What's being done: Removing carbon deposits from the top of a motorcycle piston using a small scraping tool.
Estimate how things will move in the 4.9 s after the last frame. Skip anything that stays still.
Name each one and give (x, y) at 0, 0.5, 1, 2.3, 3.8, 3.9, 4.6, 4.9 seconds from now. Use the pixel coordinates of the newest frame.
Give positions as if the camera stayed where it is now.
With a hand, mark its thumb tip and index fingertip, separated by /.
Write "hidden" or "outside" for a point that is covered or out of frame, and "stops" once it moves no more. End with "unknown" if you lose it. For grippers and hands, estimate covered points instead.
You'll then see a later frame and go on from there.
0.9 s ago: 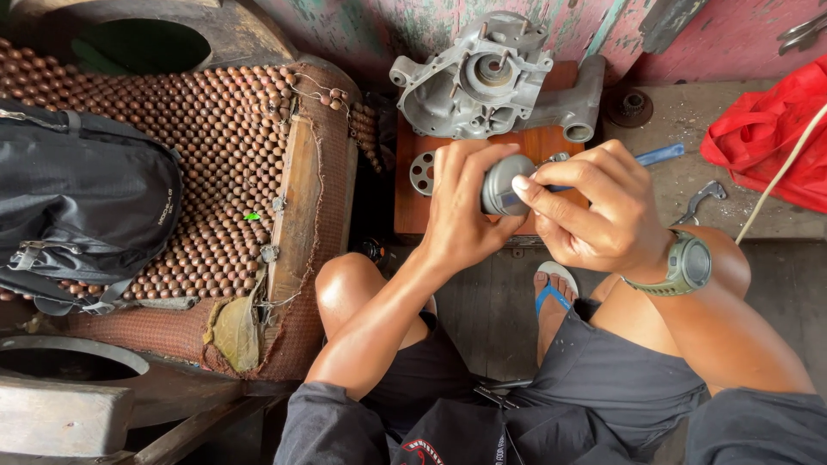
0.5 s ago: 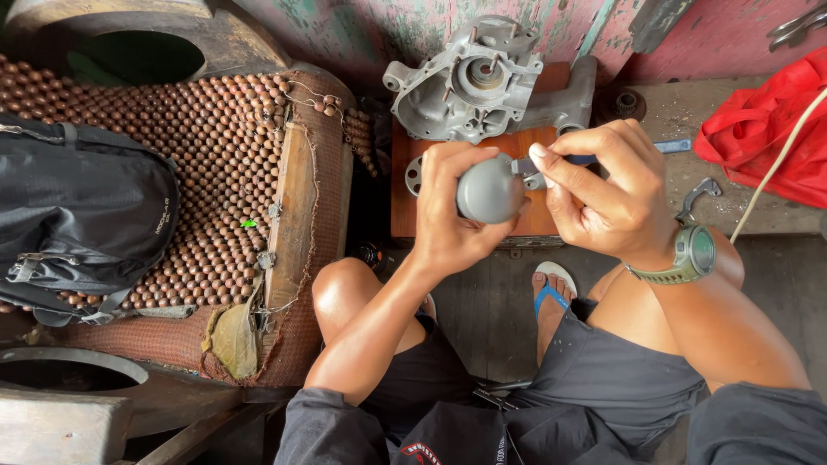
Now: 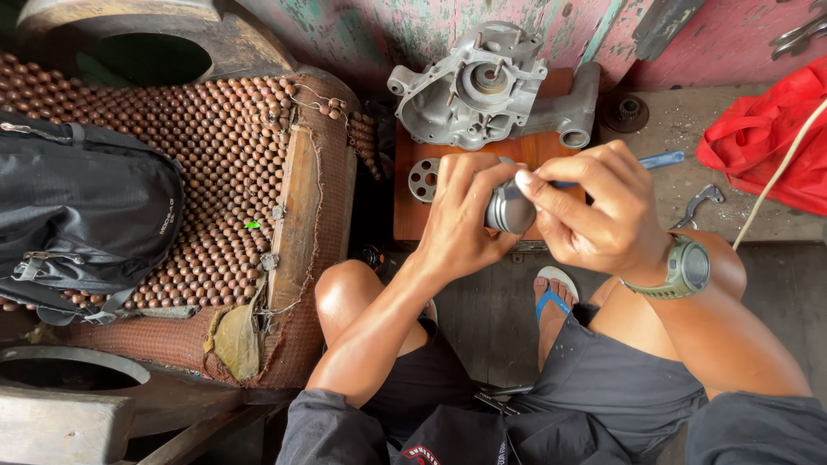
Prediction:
gray metal motorcycle piston: (510, 207) (485, 186) (511, 207) (485, 180) (489, 182) (496, 185) (509, 202) (509, 204)
thin blue scraping blade: (597, 174) (596, 176) (601, 167) (583, 184) (589, 180) (583, 184) (596, 171) (591, 181)
left hand: (530, 211)/(518, 166) (519, 198)/(479, 146) (527, 213)/(517, 166) (515, 196)/(482, 143) (519, 195)/(487, 144) (523, 198)/(501, 147) (523, 210)/(519, 160) (525, 211)/(523, 164)
right hand: (544, 193)/(520, 180) (550, 188)/(530, 190) (560, 171)/(535, 168) (536, 198)/(512, 200) (542, 192)/(522, 195) (540, 198)/(518, 201) (548, 181)/(527, 181) (544, 194)/(522, 198)

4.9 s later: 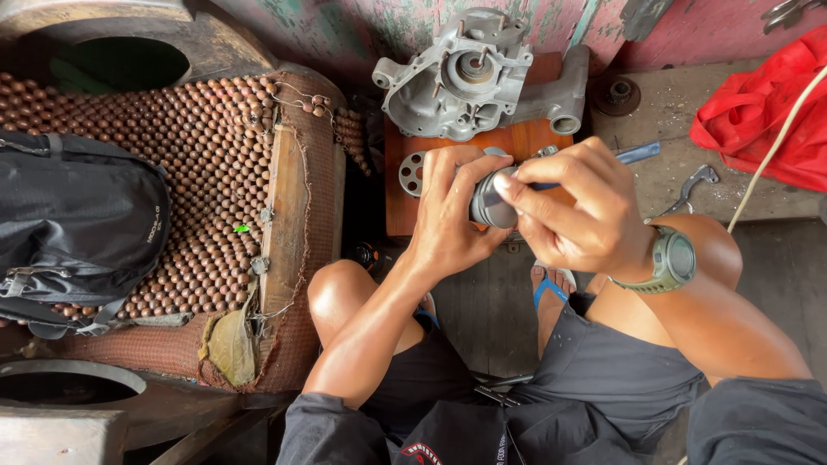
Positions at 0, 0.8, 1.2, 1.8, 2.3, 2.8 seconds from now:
thin blue scraping blade: (576, 173) (581, 152) (576, 152) (577, 159) stops
right hand: (528, 188)/(507, 193) (543, 164)/(518, 161) (538, 164)/(517, 162) (537, 174)/(516, 169) (536, 173)/(513, 166) (532, 186)/(513, 162)

